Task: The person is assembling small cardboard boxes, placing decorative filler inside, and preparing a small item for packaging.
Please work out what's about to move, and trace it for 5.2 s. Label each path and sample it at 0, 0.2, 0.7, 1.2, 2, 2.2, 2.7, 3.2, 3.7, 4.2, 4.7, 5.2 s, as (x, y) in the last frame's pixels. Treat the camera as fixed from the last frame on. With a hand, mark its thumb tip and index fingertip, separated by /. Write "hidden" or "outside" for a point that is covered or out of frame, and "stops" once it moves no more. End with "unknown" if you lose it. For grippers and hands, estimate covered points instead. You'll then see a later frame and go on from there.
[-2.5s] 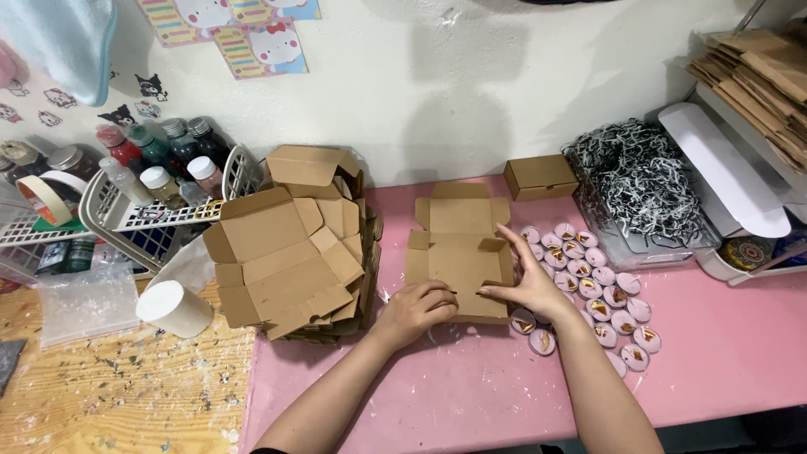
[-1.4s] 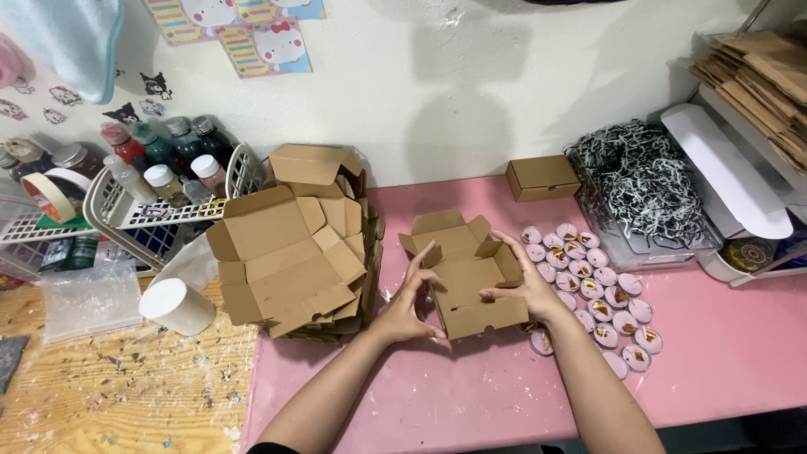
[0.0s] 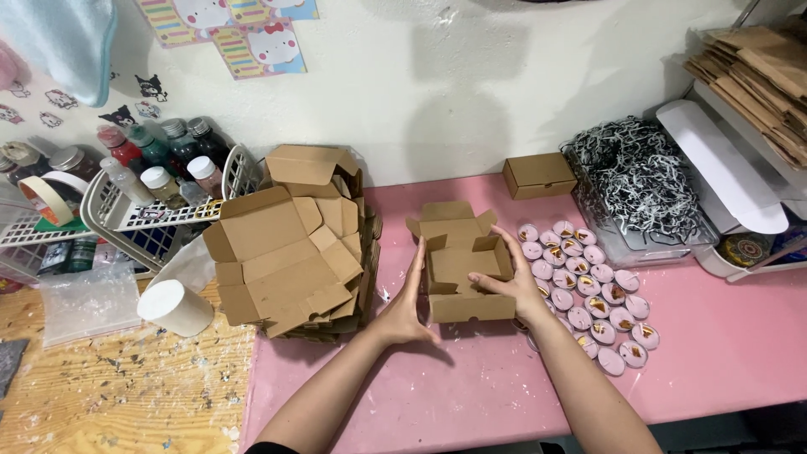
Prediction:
small brown cardboard box: (464, 267) (456, 262) (448, 255) (447, 252) (439, 266) (465, 270) (443, 252) (466, 256) (485, 249) stops
clump of black and white shredded paper: hidden hidden hidden hidden hidden hidden hidden hidden hidden (670, 188) (649, 185) (600, 156)
left hand: (447, 353)/(417, 240) (456, 327)/(414, 243) (435, 286)/(405, 244) (430, 281)/(405, 243) (419, 278)/(417, 267) (422, 286)/(405, 251) (416, 276)/(403, 247) (433, 265)/(427, 241) (547, 235)/(532, 201) (644, 199)/(654, 165) (639, 177)/(643, 167) (593, 143)/(594, 132)
right hand: (472, 280)/(491, 229) (492, 261)/(490, 222) (466, 296)/(486, 226) (469, 277)/(481, 242) (469, 281)/(486, 232) (497, 257)/(495, 244) (507, 250)/(518, 222) (626, 204)/(635, 181) (639, 198)/(633, 190) (662, 199)/(678, 162) (672, 212)/(680, 179) (658, 213)/(658, 203)

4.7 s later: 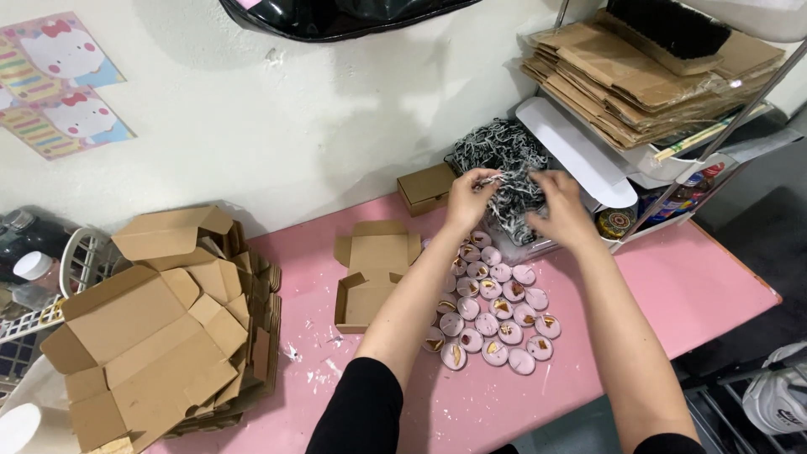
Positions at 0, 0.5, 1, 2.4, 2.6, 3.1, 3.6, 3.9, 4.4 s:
clump of black and white shredded paper: (509, 189) (455, 173) (378, 184) (359, 286) (366, 297) (364, 303) (369, 307) (378, 299) (366, 287)
left hand: (500, 184)/(501, 174) (445, 162)/(445, 151) (365, 171)/(367, 157) (348, 284)/(347, 260) (351, 290)/(355, 271) (347, 292)/(351, 274) (357, 303)/(362, 294) (365, 305)/(365, 289) (387, 314)/(386, 312)
right hand: (534, 211)/(533, 179) (533, 209)/(532, 199) (447, 237)/(455, 173) (387, 292)/(378, 275) (392, 300)/(383, 281) (392, 293)/(387, 286) (394, 300)/(381, 308) (422, 251)/(409, 246) (515, 220)/(518, 199)

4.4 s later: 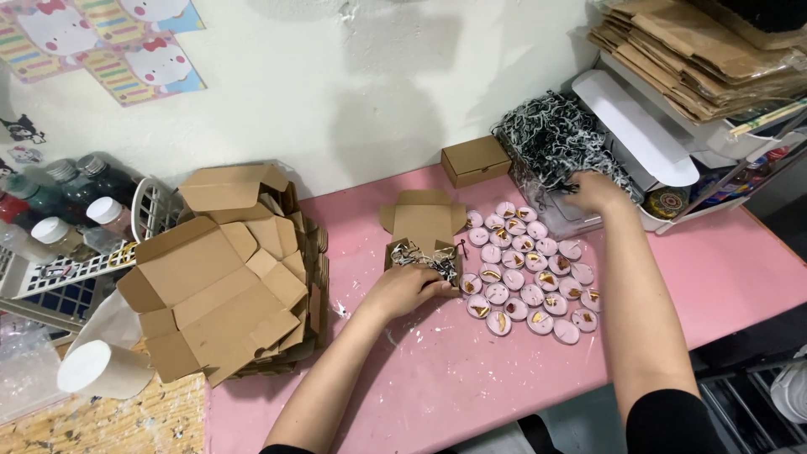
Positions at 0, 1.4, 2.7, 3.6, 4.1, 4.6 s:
small brown cardboard box: (422, 248) (421, 248) (399, 254) stops
clump of black and white shredded paper: (424, 260) (440, 264) (410, 277) stops
small clear plastic bag: hidden (547, 196) (437, 304) (425, 265) (410, 280) (435, 302)
left hand: (446, 287)/(442, 285) (446, 272)/(434, 258) (427, 281)/(418, 260) (423, 263)/(419, 239) (423, 268)/(419, 236) (424, 273)/(424, 266)
right hand: (567, 201)/(572, 178) (568, 181)/(564, 172) (444, 265)/(442, 251) (447, 256)/(443, 236) (441, 271)/(440, 265) (440, 284)/(435, 271)

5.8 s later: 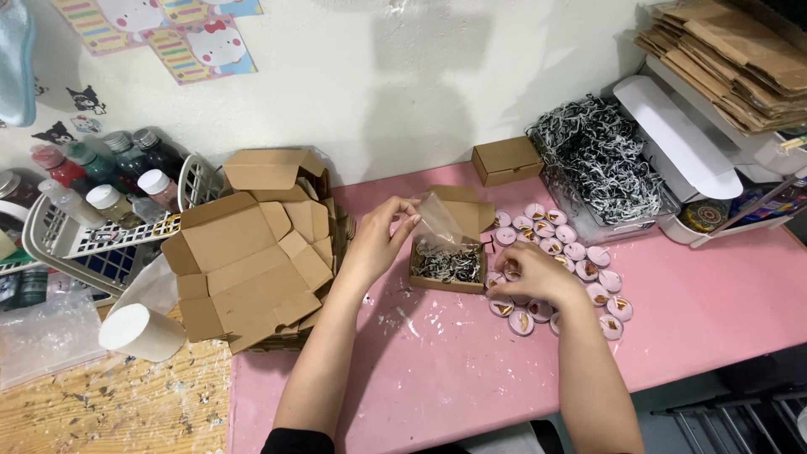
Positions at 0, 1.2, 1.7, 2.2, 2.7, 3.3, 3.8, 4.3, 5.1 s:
small clear plastic bag: (440, 222) (458, 311) (460, 311) (457, 305) (442, 315) (444, 269) (462, 230) (454, 236) (447, 258)
round pink tealight candle: (496, 281) (490, 240) (470, 254) (466, 264) (454, 289) (457, 269) (476, 238) (462, 241) (450, 261)
left hand: (420, 217)/(412, 215) (450, 273)/(446, 271) (458, 280)/(455, 276) (457, 281)/(455, 273) (455, 280)/(454, 271) (455, 252)/(452, 245) (437, 236)/(435, 213) (436, 231)/(435, 232) (422, 255)/(413, 249)
right hand: (493, 296)/(500, 269) (495, 256)/(490, 226) (478, 268)/(463, 239) (476, 273)/(463, 251) (470, 278)/(458, 274) (475, 269)/(467, 255) (493, 235)/(488, 225) (484, 244)/(483, 224) (472, 266)/(472, 257)

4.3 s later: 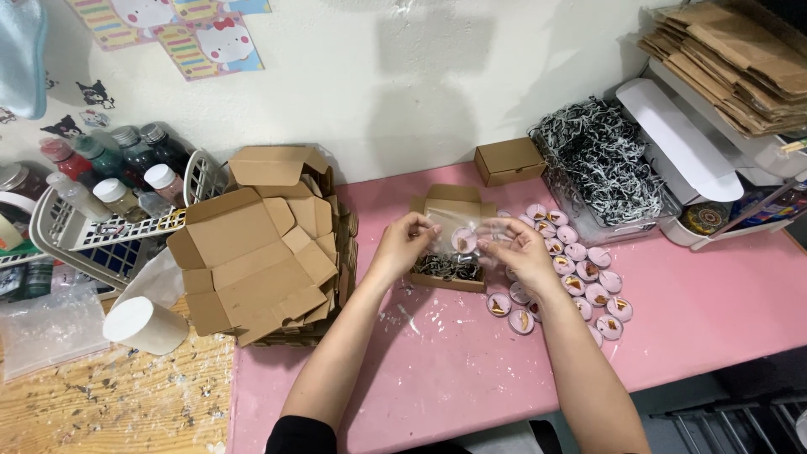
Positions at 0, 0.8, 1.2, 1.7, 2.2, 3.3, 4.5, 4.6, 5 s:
small clear plastic bag: (456, 235) (449, 257) (452, 259) (448, 260) (449, 263) hidden hidden hidden hidden
round pink tealight candle: (464, 240) (452, 260) (455, 262) (451, 262) (459, 265) hidden hidden hidden hidden
left hand: (439, 230)/(437, 231) (424, 254)/(415, 248) (434, 260)/(431, 233) (442, 294)/(413, 229) (449, 294)/(422, 234) (451, 277)/(402, 222) (439, 270)/(406, 227) (440, 269)/(407, 223) (428, 253)/(417, 233)
right hand: (486, 243)/(485, 223) (473, 265)/(473, 256) (481, 264)/(471, 254) (486, 247)/(485, 240) (469, 260)/(453, 247) (489, 235)/(487, 207) (463, 251)/(470, 228) (462, 253)/(473, 223) (461, 259)/(466, 231)

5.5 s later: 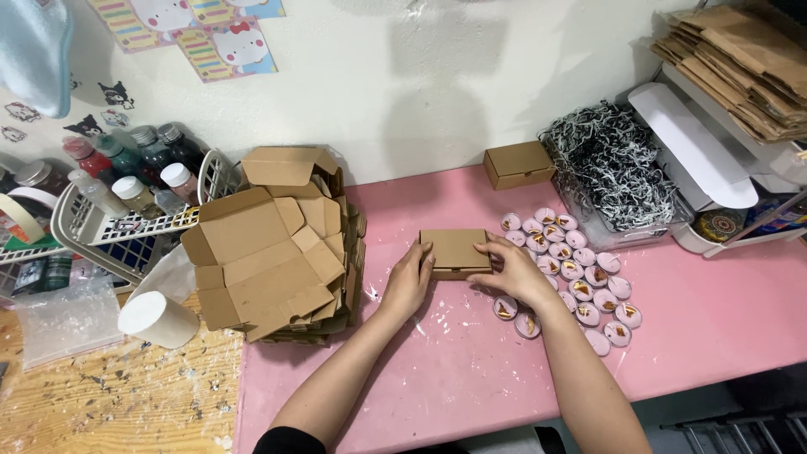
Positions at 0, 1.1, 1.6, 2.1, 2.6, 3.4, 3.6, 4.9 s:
small brown cardboard box: (455, 252) (456, 183) (457, 171) stops
flat brown cardboard box blank: (260, 262) (260, 262) (260, 262) (260, 262) (243, 269) (367, 267) (430, 238) (448, 251)
left hand: (433, 256)/(429, 247) (439, 209)/(441, 189) (441, 197)/(442, 177) (440, 224)/(424, 191) (324, 282)/(314, 287) (432, 320)/(445, 298) (475, 320)/(481, 300) (411, 264)/(407, 231)
right hand: (470, 281)/(476, 246) (478, 214)/(472, 182) (477, 206)/(471, 168) (438, 200)/(440, 162) (337, 276)/(325, 268) (417, 247)/(409, 231) (471, 234)/(465, 225) (476, 263)/(481, 216)

